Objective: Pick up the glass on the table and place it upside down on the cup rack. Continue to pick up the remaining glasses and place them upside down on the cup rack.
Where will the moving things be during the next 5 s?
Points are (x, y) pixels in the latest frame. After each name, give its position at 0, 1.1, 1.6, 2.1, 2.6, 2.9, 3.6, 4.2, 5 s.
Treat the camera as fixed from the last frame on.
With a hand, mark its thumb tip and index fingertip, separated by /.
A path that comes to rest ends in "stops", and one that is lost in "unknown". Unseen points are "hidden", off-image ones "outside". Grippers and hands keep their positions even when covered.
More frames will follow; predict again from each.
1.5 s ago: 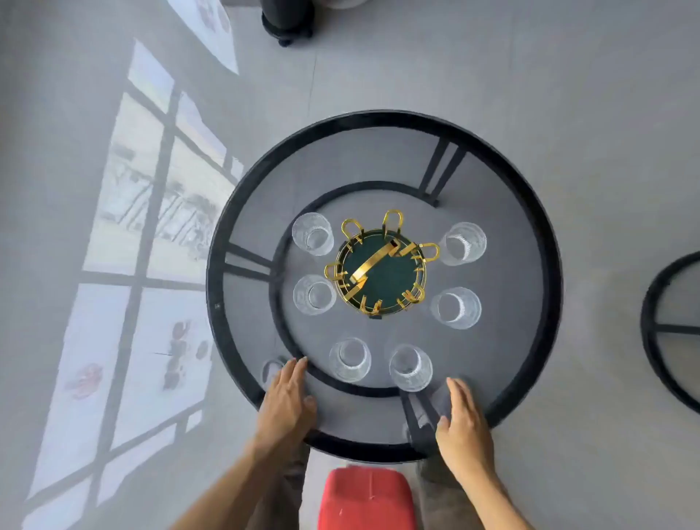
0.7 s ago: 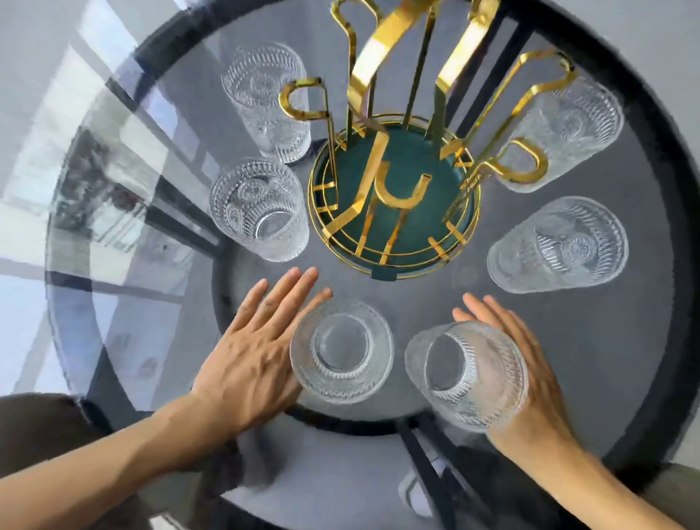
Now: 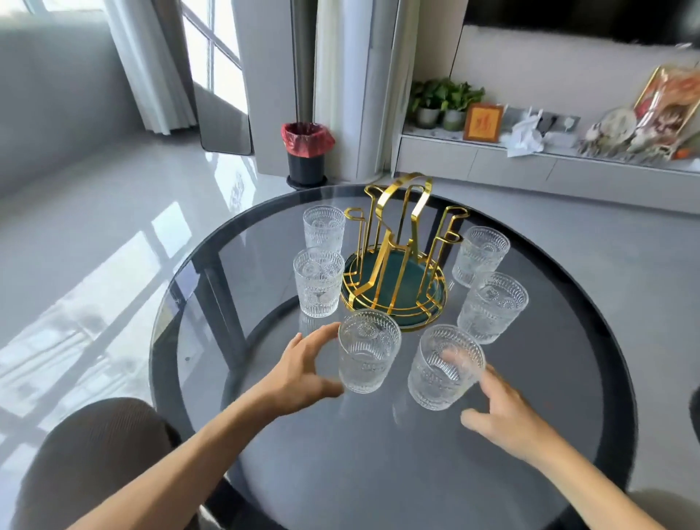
ribbed clear glass: (367, 351) (399, 235) (399, 263) (393, 267) stops
ribbed clear glass: (444, 367) (446, 363) (454, 354) (493, 310) (513, 242) (466, 228) (443, 263) stops
ribbed clear glass: (318, 282) (318, 282) (318, 282) (318, 282) (311, 280) (284, 261) (328, 186) (358, 228) (357, 232)
left hand: (348, 392)/(357, 328) (431, 248)/(404, 194) (424, 266)/(400, 221) (331, 297)/(286, 255) (334, 288)/(308, 264) (299, 259)/(286, 245) (349, 194)/(301, 159) (380, 234)/(358, 191) (321, 251)/(294, 223)
right hand: (457, 416)/(435, 357) (422, 406)/(441, 342) (437, 391)/(456, 331) (489, 331)/(501, 297) (503, 230)/(552, 212) (439, 231)/(496, 195) (424, 263)/(441, 225) (424, 262)/(441, 221) (462, 316)/(526, 291)

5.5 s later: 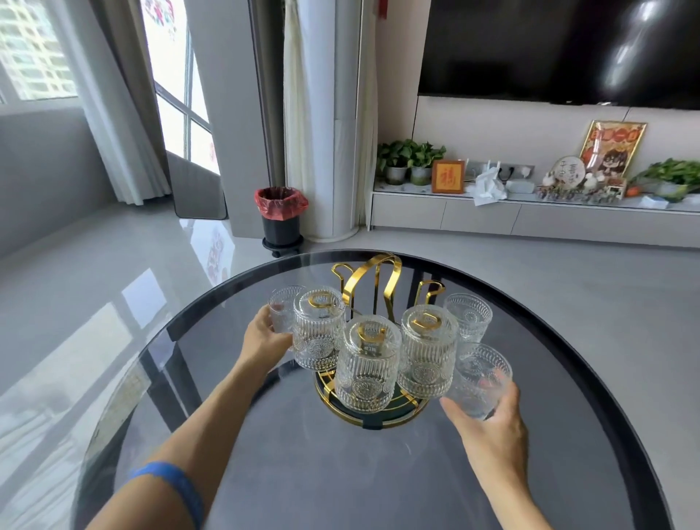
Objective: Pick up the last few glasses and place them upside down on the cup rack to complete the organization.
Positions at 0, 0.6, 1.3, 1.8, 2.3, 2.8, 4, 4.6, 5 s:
ribbed clear glass: (285, 311) (244, 273) (349, 270) (451, 337) stops
ribbed clear glass: (479, 380) (495, 415) (584, 316) (536, 297) (447, 282) (435, 307) (379, 394) stops
gold and green cup rack: (372, 358) (372, 358) (372, 358) (372, 358) (373, 360) (371, 362) (380, 390) (380, 390) (368, 378)
left hand: (308, 334)/(289, 309) (259, 264)/(237, 258) (356, 259)/(328, 221) (353, 260)/(350, 243) (374, 270)/(380, 259) (362, 269)/(378, 254) (380, 268)/(393, 265) (419, 304)/(405, 300) (404, 289)/(395, 283)
right hand: (443, 398)/(493, 372) (453, 423)/(486, 389) (531, 292)/(569, 280) (506, 270)/(564, 255) (413, 289)/(443, 255) (430, 294)/(428, 298) (446, 308)/(429, 279) (450, 346)/(482, 314) (440, 335)/(473, 319)

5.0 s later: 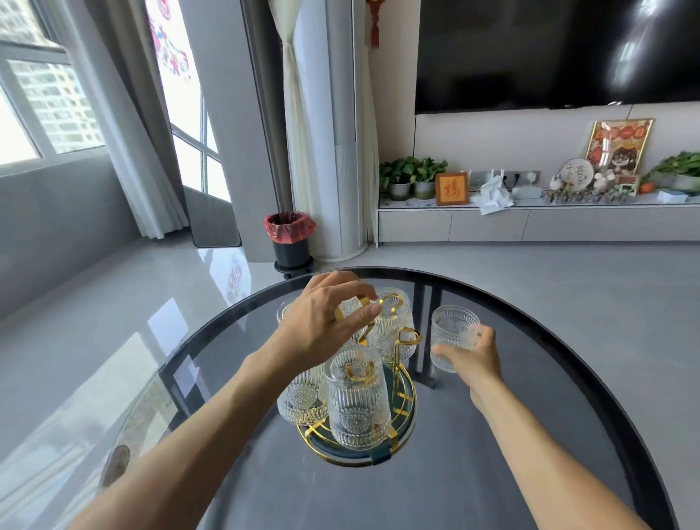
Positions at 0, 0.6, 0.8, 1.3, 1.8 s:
ribbed clear glass: (453, 338) (475, 336) (445, 345) (401, 379) (411, 381)
left hand: (379, 304)/(375, 299) (379, 305)/(373, 296) (377, 306)/(372, 298) (380, 315)/(374, 285) (390, 318)/(383, 291)
right hand: (433, 346)/(467, 329) (454, 341)/(465, 302) (425, 345)/(444, 295) (379, 369)/(401, 337) (396, 368)/(410, 346)

